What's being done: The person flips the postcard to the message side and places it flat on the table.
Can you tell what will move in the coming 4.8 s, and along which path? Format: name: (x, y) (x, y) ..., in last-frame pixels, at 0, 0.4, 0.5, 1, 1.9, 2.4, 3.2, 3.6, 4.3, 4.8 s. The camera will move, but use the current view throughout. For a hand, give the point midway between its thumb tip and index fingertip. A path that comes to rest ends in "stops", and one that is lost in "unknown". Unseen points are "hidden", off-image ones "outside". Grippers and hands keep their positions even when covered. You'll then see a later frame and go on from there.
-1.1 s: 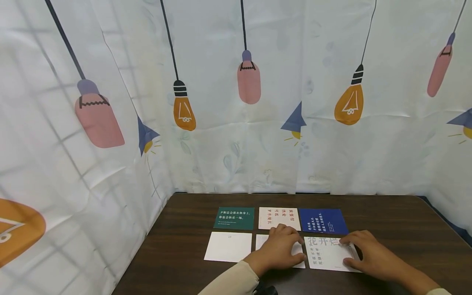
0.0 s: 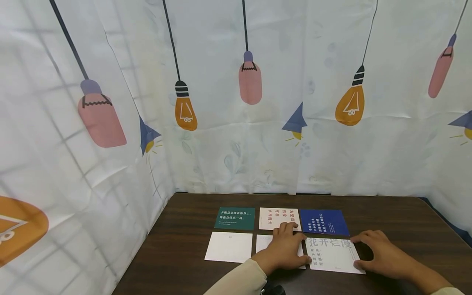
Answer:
white postcard with gray Chinese characters: (333, 254) (333, 254) (333, 254) (333, 254) (335, 252) (335, 250) (335, 246) stops
left hand: (303, 253) (302, 252) (303, 252) (303, 252) (304, 249) stops
right hand: (348, 257) (347, 256) (347, 255) (347, 255) (350, 251) (354, 245) (354, 250) stops

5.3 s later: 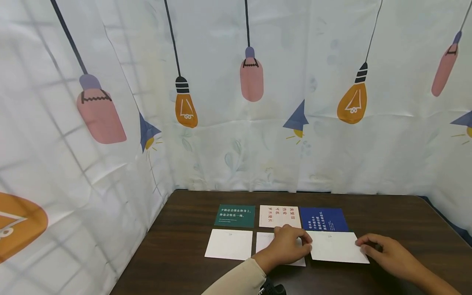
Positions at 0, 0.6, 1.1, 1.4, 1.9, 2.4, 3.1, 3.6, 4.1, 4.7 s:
left hand: (306, 249) (309, 256) (308, 257) (309, 257) (308, 256) (298, 247) (280, 239) (266, 235) (256, 232) (245, 228)
right hand: (354, 249) (354, 257) (354, 260) (354, 260) (353, 261) (343, 252) (324, 241) (311, 234) (301, 231) (294, 227)

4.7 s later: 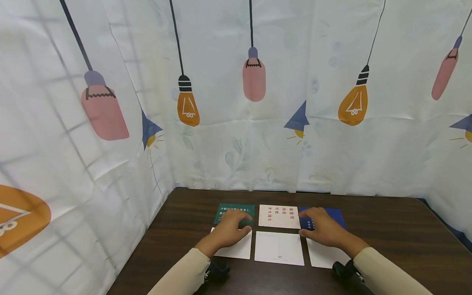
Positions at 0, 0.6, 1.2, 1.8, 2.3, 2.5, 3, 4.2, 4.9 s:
left hand: (244, 227) (233, 223) (219, 219) (212, 216) (210, 213) stops
right hand: (293, 227) (285, 224) (274, 222) (266, 220) (259, 218) (257, 217) (250, 216) (245, 216) (244, 215)

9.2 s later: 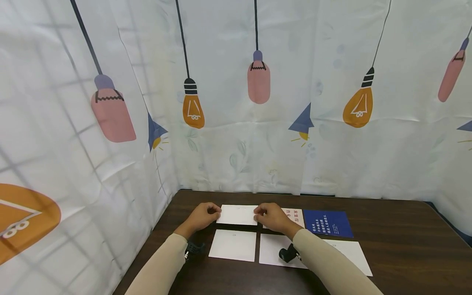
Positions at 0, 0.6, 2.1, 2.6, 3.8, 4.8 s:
left hand: (212, 216) (212, 218) (213, 220) (213, 220) (228, 217) (244, 216)
right hand: (247, 218) (247, 222) (247, 223) (247, 224) (259, 221) (272, 220)

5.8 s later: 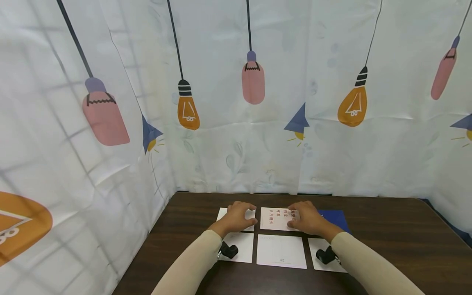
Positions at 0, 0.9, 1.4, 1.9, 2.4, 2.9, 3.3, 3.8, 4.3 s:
right hand: (282, 220) (291, 219) (290, 219) (291, 220) (290, 219) (291, 219) (291, 217) (293, 212) (294, 216)

